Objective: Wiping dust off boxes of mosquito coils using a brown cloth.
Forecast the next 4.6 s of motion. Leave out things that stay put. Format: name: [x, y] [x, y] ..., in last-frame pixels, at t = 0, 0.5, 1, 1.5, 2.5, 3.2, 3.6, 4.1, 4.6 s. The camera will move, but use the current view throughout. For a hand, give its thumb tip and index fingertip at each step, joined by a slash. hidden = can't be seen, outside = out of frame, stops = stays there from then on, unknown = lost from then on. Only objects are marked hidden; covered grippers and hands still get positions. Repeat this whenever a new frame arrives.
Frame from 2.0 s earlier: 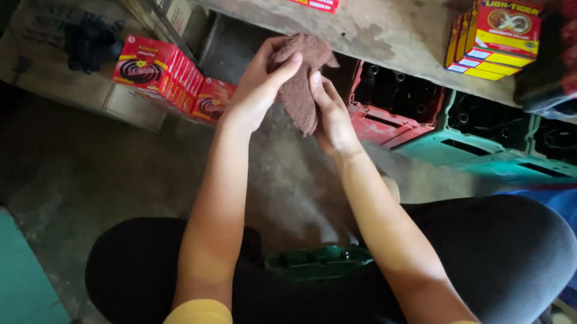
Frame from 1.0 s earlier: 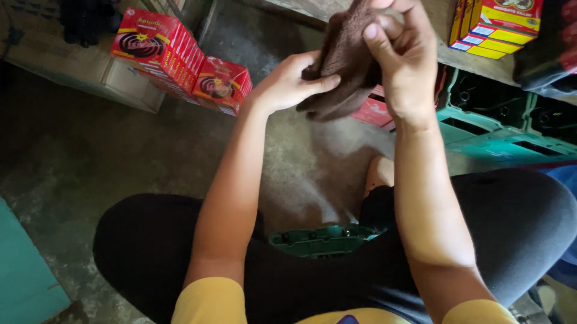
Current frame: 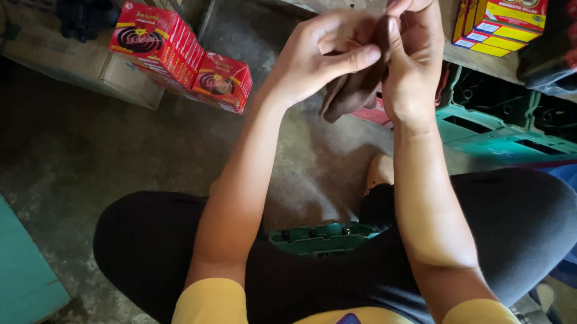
brown cloth: [359, 79] [343, 86] [342, 83] [342, 66] [345, 76] [405, 59] [381, 47] [324, 52] [321, 77]
left hand: [369, 50]/[376, 24] [363, 62]/[365, 50] [326, 14]/[333, 7] [346, 15]/[352, 6] [364, 33]/[364, 13] [346, 78]/[342, 65] [301, 17]/[293, 7] [239, 8]/[230, 13] [326, 29]/[333, 30]
right hand: [385, 17]/[393, 16] [372, 28]/[376, 26] [405, 9]/outside [376, 16]/[383, 8] [379, 12]/[391, 5] outside/[494, 10] outside/[509, 13] [427, 12]/[431, 8] [335, 37]/[339, 32]

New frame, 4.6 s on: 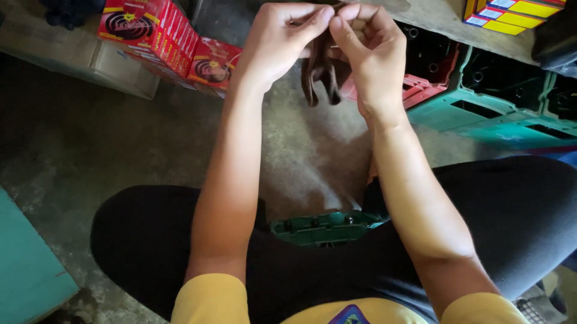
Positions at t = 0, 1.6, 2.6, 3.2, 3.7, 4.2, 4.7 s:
brown cloth: [323, 65] [296, 59] [339, 65] [339, 62] [332, 105] [308, 85] [349, 46]
right hand: [337, 21]/[341, 15] [320, 85]/[315, 75] [367, 16]/[336, 14] [364, 34]/[334, 30] [346, 75]/[326, 85] [315, 71]/[308, 69] [358, 35]/[348, 21]

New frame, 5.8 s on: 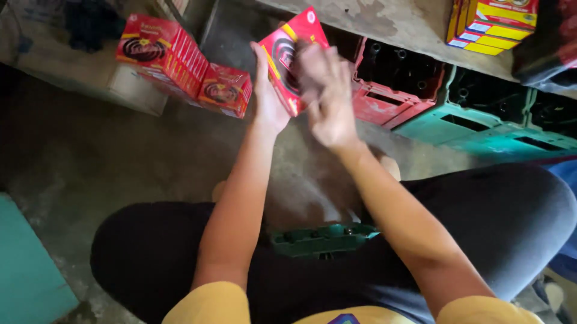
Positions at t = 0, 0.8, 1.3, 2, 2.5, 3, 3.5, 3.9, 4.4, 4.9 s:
brown cloth: [313, 70] [281, 81] [316, 53] [295, 58] [332, 52] [332, 58] [331, 47] [321, 62] [298, 68] [291, 85]
red mosquito coil box: [293, 59] [291, 44] [281, 59] [279, 74] [299, 71] [301, 66] [300, 65] [280, 56] [283, 46] [246, 38]
left hand: [255, 48]/[304, 41] [246, 41]/[289, 37] [261, 42]/[266, 38] [281, 48]/[311, 36] [290, 29]/[339, 28] [295, 35]/[319, 32] [269, 38]/[291, 37] [246, 48]/[261, 43] [259, 42]/[268, 39] [246, 33]/[256, 33]
right hand: [307, 92]/[307, 52] [284, 102]/[278, 56] [303, 64]/[309, 40] [290, 85]/[293, 46] [319, 60]/[328, 24] [315, 56]/[315, 18] [323, 57]/[329, 21] [313, 66]/[325, 36] [303, 87]/[307, 42] [301, 81]/[299, 80]

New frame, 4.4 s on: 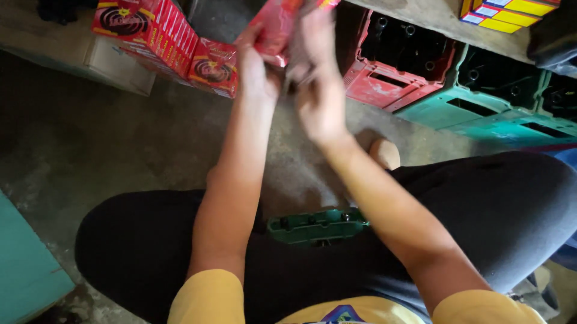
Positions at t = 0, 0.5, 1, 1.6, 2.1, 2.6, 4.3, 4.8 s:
brown cloth: [299, 52] [292, 71] [335, 38] [381, 38] [348, 96] [378, 60] [353, 72] [328, 87]
red mosquito coil box: [281, 27] [238, 18] [306, 43] [337, 30] [363, 44] [340, 24] hidden hidden
left hand: [258, 22]/[268, 19] [244, 13]/[255, 13] [308, 53]/[316, 21] [325, 53]/[323, 31] [341, 54]/[331, 31] [320, 40]/[313, 34] unknown
right hand: [305, 74]/[310, 23] [303, 67]/[301, 66] [321, 47]/[316, 15] [386, 20]/[383, 2] [353, 53]/[347, 46] [377, 34]/[381, 24] [361, 55]/[358, 51] [329, 71]/[326, 67]

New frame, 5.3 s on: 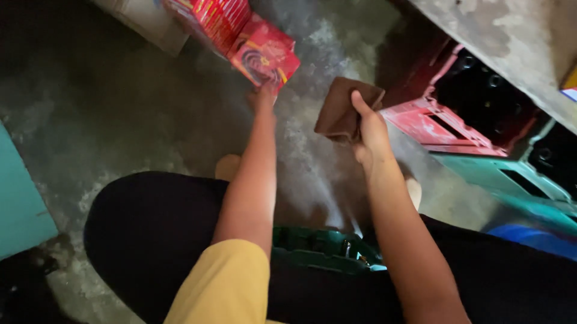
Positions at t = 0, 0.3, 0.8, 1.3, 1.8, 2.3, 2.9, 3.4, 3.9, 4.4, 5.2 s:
brown cloth: [346, 110] [374, 72] [366, 55] [423, 53] [447, 71] [362, 66] [319, 83] [357, 61] [331, 80] [344, 69] [328, 88]
red mosquito coil box: [265, 59] [312, 87] [368, 78] [415, 89] [464, 101] [438, 37] [325, 42] [331, 80] [299, 108] [341, 93] [340, 86]
left hand: [270, 83]/[263, 84] [301, 94]/[298, 84] [330, 32]/[362, 24] [341, 28]/[412, 27] [390, 42]/[457, 58] [324, 23]/[375, 24] [264, 50]/[308, 40] [279, 48]/[321, 35] [253, 52]/[252, 50] [286, 52]/[332, 39] [278, 51]/[330, 41]
right hand: [357, 95]/[349, 89] [385, 63]/[388, 45] [364, 77]/[372, 56] [408, 64]/[412, 21] [419, 84]/[448, 37] [348, 96]/[360, 36] [320, 97]/[316, 62] [348, 86]/[349, 65] [323, 92]/[318, 75] [333, 84]/[363, 46] [322, 105]/[325, 64]

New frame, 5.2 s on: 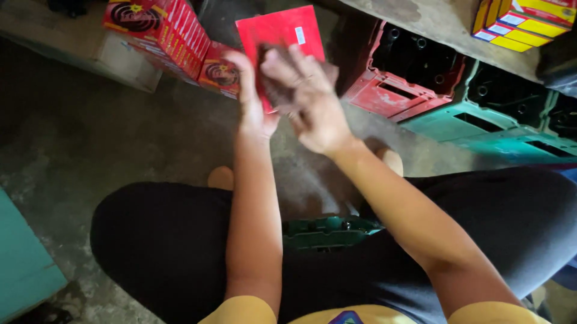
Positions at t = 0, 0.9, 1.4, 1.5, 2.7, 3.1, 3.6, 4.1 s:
brown cloth: [287, 81] [314, 63] [284, 91] [315, 59] [359, 34] [368, 38] [361, 43] [400, 32]
red mosquito coil box: [281, 56] [259, 54] [284, 54] [292, 58] [323, 71] [332, 70] [380, 100] [352, 78]
left hand: [235, 61]/[280, 44] [240, 59]/[248, 41] [260, 74]/[281, 61] [280, 66]/[288, 67] [328, 78]/[322, 52] [332, 87]/[332, 77] [365, 104]/[357, 65] [312, 66]/[330, 66]
right hand: [287, 99]/[277, 60] [304, 70]/[302, 35] [284, 117]/[271, 84] [309, 82]/[310, 40] [338, 53]/[336, 24] [351, 48]/[349, 22] [396, 29]/[385, 23] [402, 37]/[390, 37]

